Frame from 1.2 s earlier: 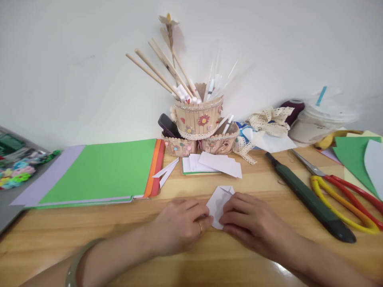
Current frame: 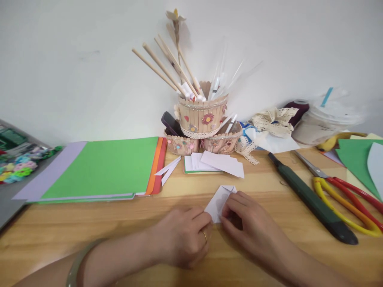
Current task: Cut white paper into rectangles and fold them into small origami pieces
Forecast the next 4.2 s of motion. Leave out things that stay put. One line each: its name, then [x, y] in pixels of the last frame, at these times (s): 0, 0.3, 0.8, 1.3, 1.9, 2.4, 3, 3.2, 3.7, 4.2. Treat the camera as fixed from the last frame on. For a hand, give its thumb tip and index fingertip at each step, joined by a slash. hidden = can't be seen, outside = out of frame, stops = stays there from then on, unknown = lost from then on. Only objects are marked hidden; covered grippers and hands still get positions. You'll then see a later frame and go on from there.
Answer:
white paper rectangle with folded corners: [218, 206] [219, 205] [223, 222] [228, 241] [229, 243] [227, 244] [227, 245] [228, 246] [225, 220] [217, 203]
left hand: [208, 234]/[207, 234] [209, 233]/[212, 230] [206, 219]/[205, 215] [206, 224]/[206, 223] [205, 227]/[209, 220] [206, 226]/[209, 222] [203, 230]/[215, 217] [204, 229]/[215, 217] [202, 221]/[207, 210] [201, 215]/[200, 216]
right hand: [226, 212]/[227, 222] [225, 213]/[226, 222] [229, 237]/[216, 233] [224, 220]/[217, 222] [226, 209]/[224, 216] [227, 220]/[220, 223] [228, 224]/[218, 221] [230, 225]/[220, 222] [249, 211]/[239, 217] [240, 209]/[234, 204]

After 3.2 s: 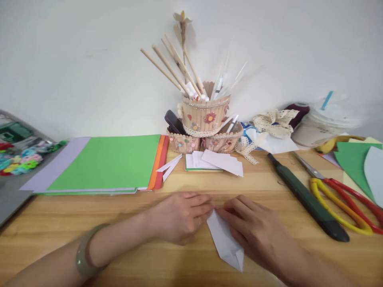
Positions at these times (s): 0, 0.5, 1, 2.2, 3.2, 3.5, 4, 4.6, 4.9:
white paper rectangle with folded corners: [226, 239] [224, 215] [216, 199] [214, 197] [214, 196] [215, 197] [217, 197] [216, 197] [216, 202]
left hand: [204, 223]/[214, 212] [202, 215]/[206, 205] [201, 210]/[200, 211] [198, 201]/[201, 205] [197, 198]/[197, 200] [197, 198]/[198, 198] [206, 206]/[207, 204] [196, 206]/[197, 204] [192, 199]/[198, 194]
right hand: [228, 219]/[219, 217] [247, 207]/[237, 212] [239, 205]/[233, 201] [229, 199]/[231, 207] [230, 200]/[229, 203] [236, 202]/[226, 207] [245, 215]/[224, 209] [251, 214]/[228, 210] [244, 233]/[229, 238]

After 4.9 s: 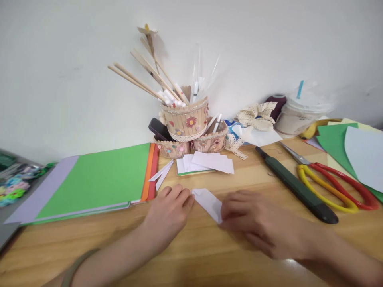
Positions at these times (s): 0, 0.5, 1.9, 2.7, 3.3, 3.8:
white paper rectangle with folded corners: [209, 204] [206, 214] [208, 196] stops
left hand: [186, 204]/[192, 198] [197, 207]/[204, 195] [196, 202]/[197, 208] [194, 197]/[195, 202] [190, 199]/[194, 203] [194, 208]/[208, 201]
right hand: [237, 231]/[223, 239] [220, 208]/[207, 203] [222, 194]/[219, 200] [220, 191]/[220, 196] stops

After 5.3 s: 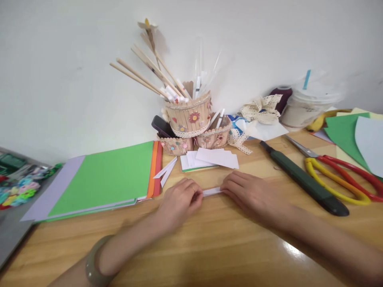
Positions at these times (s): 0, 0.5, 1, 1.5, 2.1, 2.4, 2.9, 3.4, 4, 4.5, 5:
white paper rectangle with folded corners: [211, 191] [211, 192] [211, 191] [211, 193] [212, 202] [214, 200] [215, 199] [214, 194] [217, 188] [177, 164] [167, 168]
left hand: [198, 194]/[200, 198] [200, 189]/[198, 196] [195, 190]/[198, 190] [204, 194]/[200, 194] [214, 201]/[214, 207] [211, 200]/[214, 211] [211, 200]/[214, 191] [205, 193]/[207, 203] [201, 190]/[201, 200] [175, 177]/[175, 181] [185, 206]/[190, 198]
right hand: [225, 191]/[223, 195] [219, 185]/[222, 189] [227, 182]/[225, 187] [222, 189]/[221, 191] [216, 199]/[216, 204] [222, 198]/[225, 206] [224, 195]/[224, 205] [227, 192]/[224, 200] [232, 184]/[226, 190] [244, 159]/[238, 157] [232, 167]/[226, 163]

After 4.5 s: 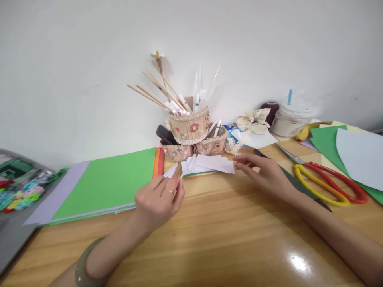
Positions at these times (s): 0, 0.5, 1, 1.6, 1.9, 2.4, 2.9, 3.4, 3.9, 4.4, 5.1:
white paper rectangle with folded corners: [178, 169] [168, 173] stops
white paper rectangle: [215, 163] [215, 163] [216, 162] [220, 162] [223, 163] [217, 205] [214, 200] [213, 197] [212, 195] stops
left hand: [177, 180]/[177, 184] [185, 208]/[190, 201] [200, 216]/[209, 212] [204, 215]/[211, 211] [205, 217]/[214, 212] [213, 218]/[210, 208] [209, 213]/[210, 214] [202, 202]/[206, 206] [200, 204]/[201, 205] [200, 203]/[199, 208] [198, 202]/[196, 209]
right hand: [238, 164]/[233, 163] [228, 173]/[223, 169] [237, 167]/[231, 165] [233, 168]/[228, 168] [236, 167]/[228, 166] [229, 207]/[220, 209] [226, 197]/[222, 198] [226, 191]/[228, 195] [229, 191]/[232, 192] stops

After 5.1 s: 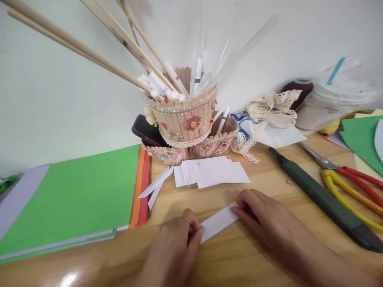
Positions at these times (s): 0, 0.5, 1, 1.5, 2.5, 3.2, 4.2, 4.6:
white paper rectangle: [218, 222] [218, 222] [219, 221] [217, 224] [202, 239] [204, 248] [228, 218] [227, 215]
left hand: [197, 225]/[195, 236] [196, 225]/[203, 228] [209, 233]/[229, 223] [203, 266]/[205, 236] [169, 258]/[185, 258] [199, 243]/[204, 239] [211, 262]/[213, 248] [214, 258]/[214, 246]
right hand: [235, 206]/[243, 214] [235, 205]/[239, 212] [250, 243]/[232, 233] [259, 233]/[234, 227] [253, 222]/[237, 215] [245, 271]/[214, 251] [237, 246]/[230, 246] [233, 234]/[232, 242]

